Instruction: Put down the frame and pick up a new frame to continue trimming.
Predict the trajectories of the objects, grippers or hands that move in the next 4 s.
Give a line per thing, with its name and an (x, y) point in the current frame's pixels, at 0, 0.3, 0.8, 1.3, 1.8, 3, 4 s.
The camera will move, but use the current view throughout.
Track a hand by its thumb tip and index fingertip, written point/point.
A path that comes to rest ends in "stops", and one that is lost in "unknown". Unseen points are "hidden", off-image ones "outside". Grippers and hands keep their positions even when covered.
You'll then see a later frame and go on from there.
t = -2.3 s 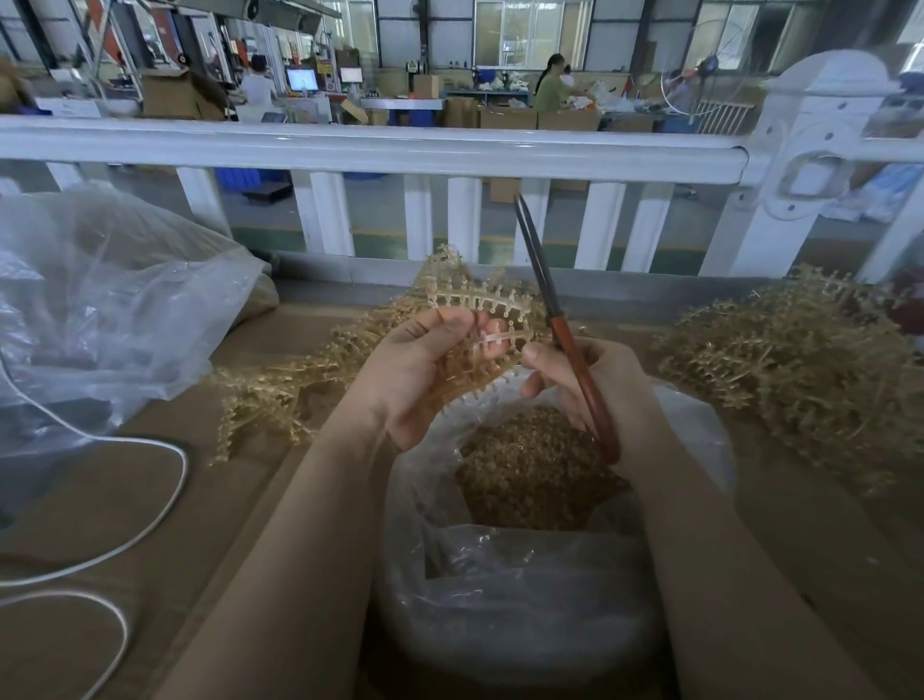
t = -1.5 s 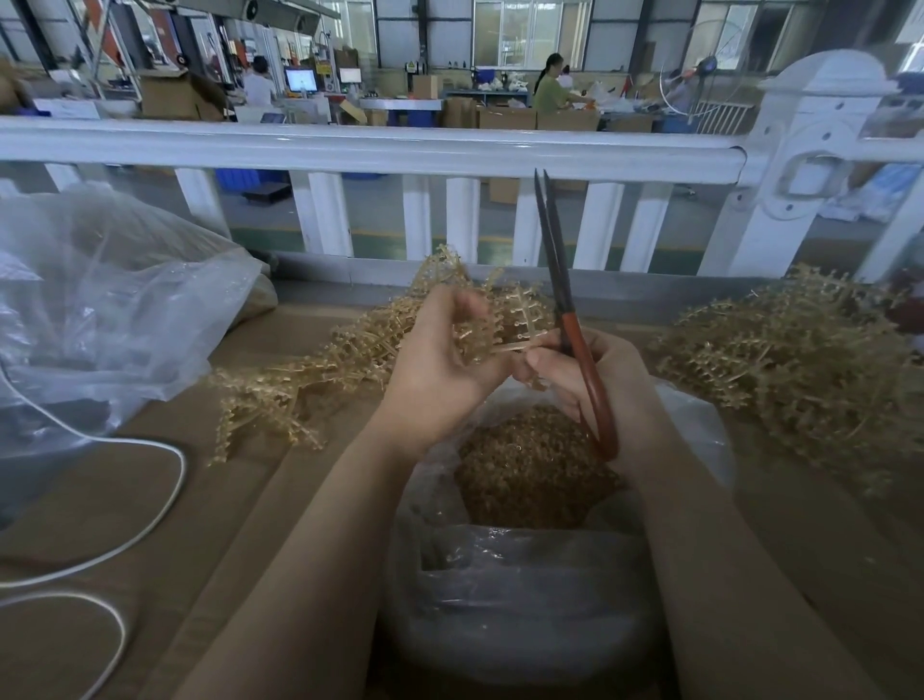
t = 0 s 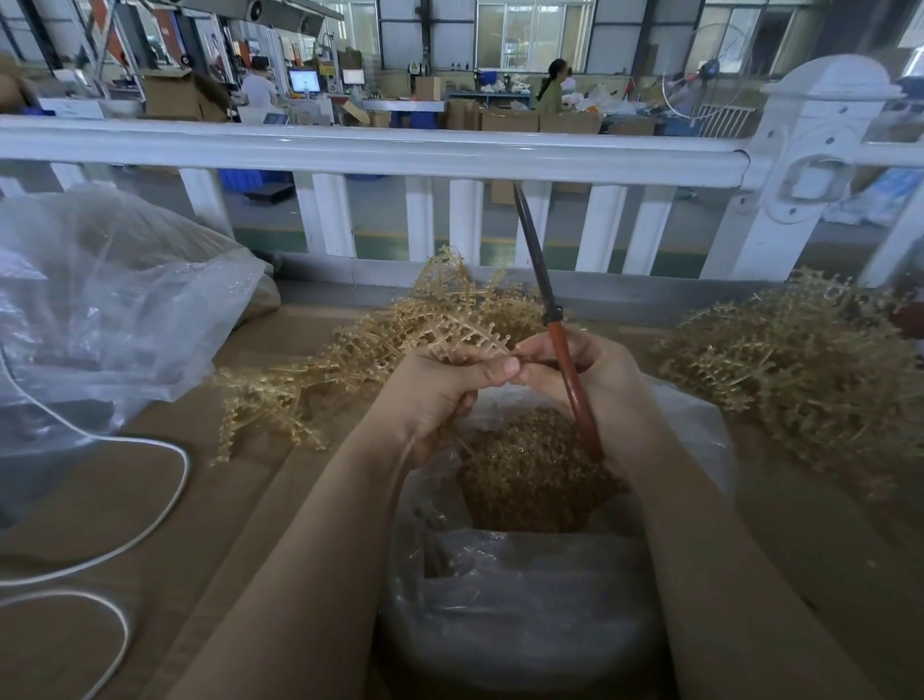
red-handled scissors: (554, 323) (553, 326) (550, 333) (526, 363) stops
golden plastic sprig frame: (465, 346) (459, 343) (441, 333) (421, 331) (420, 329) (423, 336) (422, 340)
left hand: (521, 371)/(515, 370) (511, 356)/(506, 358) (492, 346)/(483, 337) (469, 336)/(449, 330) (466, 338)/(449, 326) (470, 344)/(464, 343) (463, 336)/(451, 331)
right hand: (511, 369)/(518, 354) (507, 363)/(523, 358) (501, 369)/(528, 351) (488, 405)/(525, 375) (484, 402)/(518, 372) (492, 395)/(526, 373) (490, 395)/(527, 372)

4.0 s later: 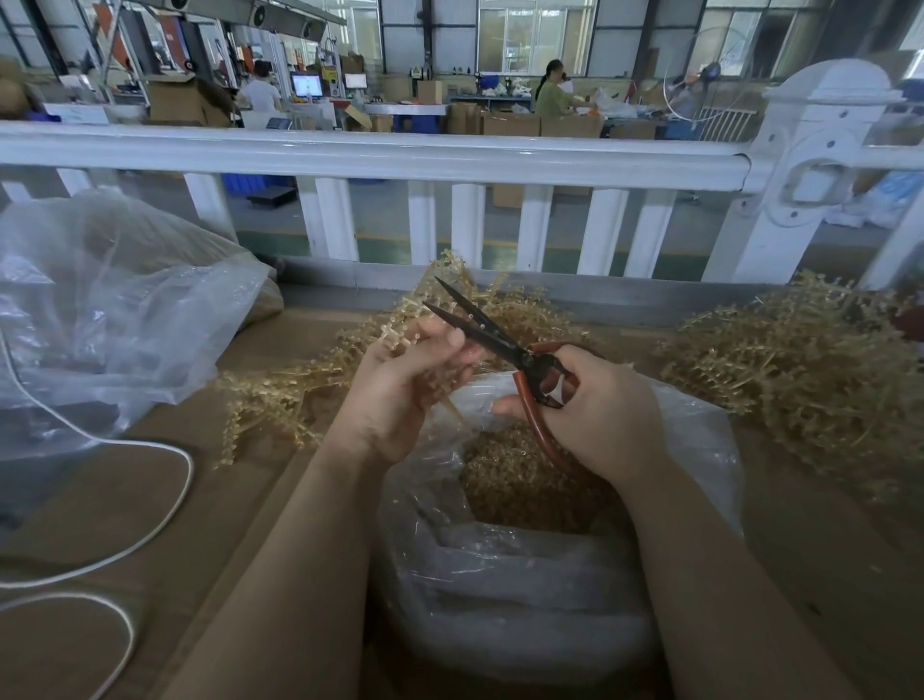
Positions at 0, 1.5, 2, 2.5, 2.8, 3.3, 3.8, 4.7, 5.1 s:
golden plastic sprig frame: (426, 343) (438, 347) (440, 355) (445, 357) (444, 357) (448, 358) (450, 361) stops
left hand: (466, 339)/(454, 334) (470, 331)/(479, 323) (466, 339)/(476, 335) (468, 345)/(471, 353) (473, 346)/(476, 354) (484, 354)/(479, 360) (462, 341)/(472, 336) (475, 350)/(481, 342) (471, 348)/(481, 334)

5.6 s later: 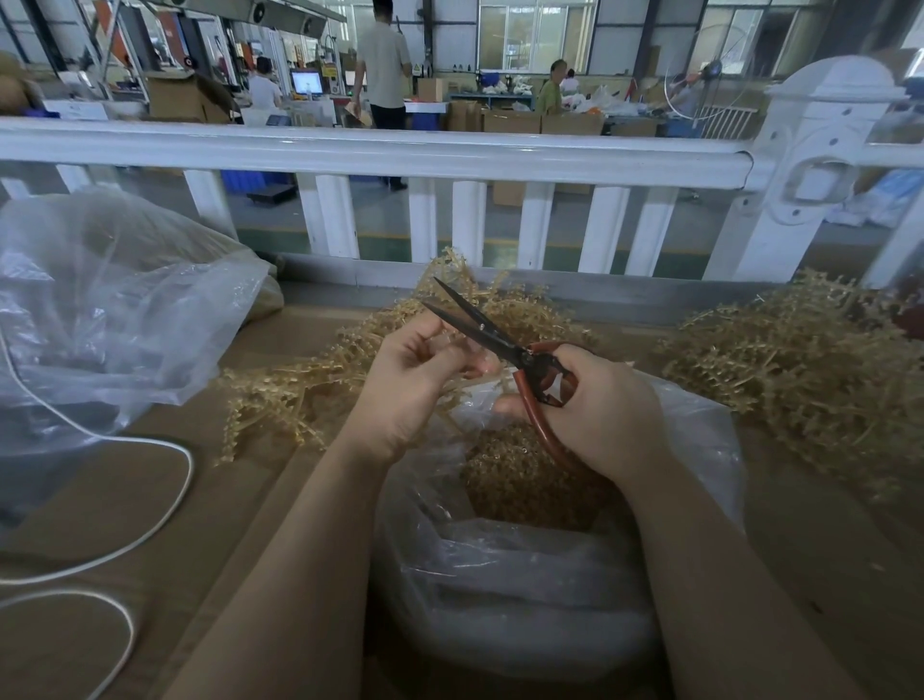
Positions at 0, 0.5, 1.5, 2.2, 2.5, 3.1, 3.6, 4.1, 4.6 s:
red-handled scissors: (528, 361) (529, 360) (574, 322) (556, 330) (551, 331) (535, 356) (530, 363) stops
golden plastic sprig frame: (455, 365) (454, 364) (497, 351) (494, 337) (487, 340) (462, 333) stops
left hand: (472, 355)/(485, 340) (481, 350)/(489, 336) (505, 396)/(502, 372) (504, 363)/(496, 357) (512, 374)/(497, 359) (475, 348)/(460, 336) (476, 351)/(462, 336) (476, 347)/(467, 329) (472, 352)/(463, 337)
right hand: (496, 396)/(521, 364) (497, 395)/(523, 368) (532, 356)/(538, 359) (514, 367)/(519, 363) (511, 371)/(520, 366) (496, 392)/(527, 366) (495, 400)/(532, 373) (500, 393)/(529, 361) (497, 390)/(529, 360)

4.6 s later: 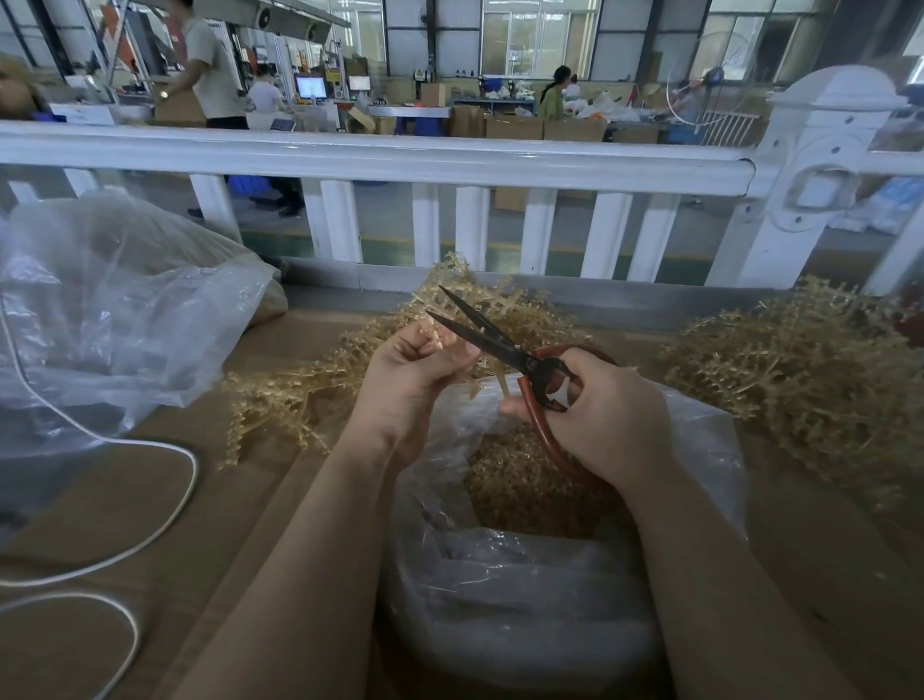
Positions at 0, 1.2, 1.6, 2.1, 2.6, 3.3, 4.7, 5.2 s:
red-handled scissors: (531, 368) (538, 365) (538, 364) (537, 363) (537, 365) (554, 353) (531, 365) (533, 365)
golden plastic sprig frame: (462, 342) (465, 342) (465, 346) (464, 346) (465, 344) (466, 345) (467, 356) (469, 360)
left hand: (477, 356)/(468, 341) (474, 346)/(475, 344) (480, 352)/(480, 356) (473, 350)/(476, 354) (470, 346)/(473, 352) (488, 362)/(483, 357) (467, 352)/(481, 349) (477, 353)/(489, 355)
right hand: (502, 395)/(533, 365) (510, 392)/(537, 368) (513, 392)/(549, 376) (516, 386)/(550, 374) (512, 382)/(546, 373) (528, 380)/(536, 383) (504, 395)/(538, 372) (504, 395)/(538, 371)

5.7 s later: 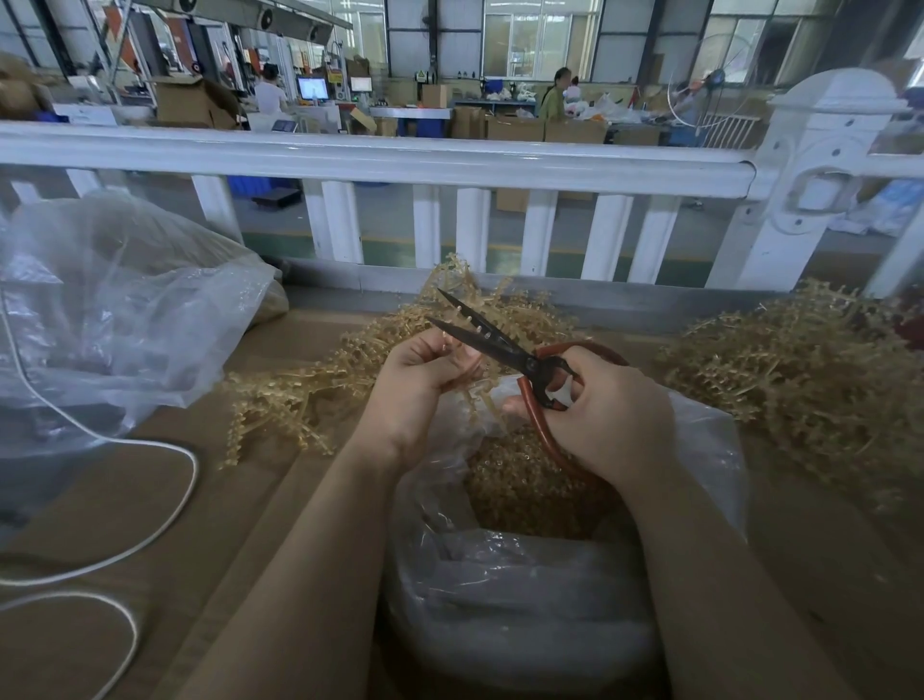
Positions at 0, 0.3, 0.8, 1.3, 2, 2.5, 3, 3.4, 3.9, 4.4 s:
red-handled scissors: (533, 368) (533, 366) (535, 365) (535, 369) (536, 364) (536, 362) (535, 361) (537, 356) (543, 347) (587, 321)
golden plastic sprig frame: (469, 361) (474, 364) (477, 366) (476, 367) (480, 369) (481, 369) (482, 367) (490, 370) (497, 370) (519, 343)
left hand: (478, 353)/(487, 355) (486, 353)/(493, 358) (483, 357)/(488, 341) (461, 339)/(477, 336) (474, 344)/(488, 338) (481, 340)/(493, 328) (478, 340)/(494, 326) (477, 338)/(486, 339) (494, 343)/(504, 328) (526, 403)/(531, 389)
right hand: (508, 391)/(539, 367) (505, 389)/(540, 373) (505, 394)/(539, 372) (504, 393)/(534, 371) (502, 393)/(538, 371) (502, 393)/(540, 370) (506, 391)/(535, 369) (503, 380)/(530, 387) (507, 378)/(515, 372) (544, 345)/(555, 369)

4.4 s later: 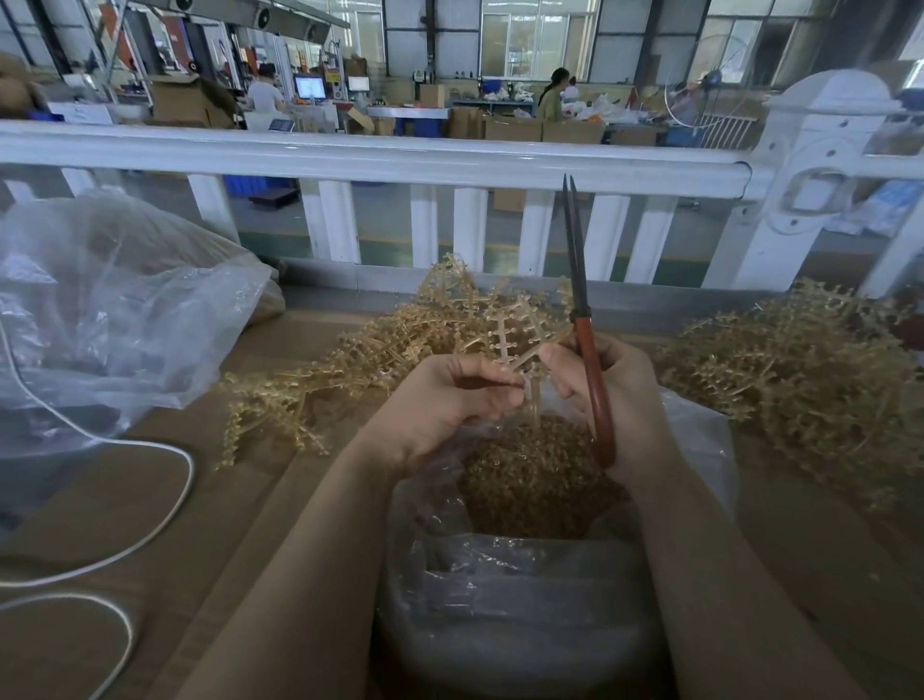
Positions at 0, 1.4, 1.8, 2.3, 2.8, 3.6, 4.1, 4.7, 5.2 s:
red-handled scissors: (583, 322) (532, 360) (525, 369) stops
golden plastic sprig frame: (515, 343) (433, 303) (419, 305) (411, 315) (412, 314) (431, 324) stops
left hand: (523, 403)/(528, 390) (467, 344)/(456, 322) (463, 349)/(456, 326) (462, 343)/(447, 324) (462, 347)/(441, 332) (466, 357)/(472, 347) (464, 353)/(469, 351) (464, 361)/(464, 361) (468, 359)/(467, 360)
right hand: (540, 345)/(552, 369) (496, 392)/(523, 375) (493, 400)/(523, 369) (491, 397)/(524, 371) (492, 398)/(520, 372) (500, 388)/(534, 368) stops

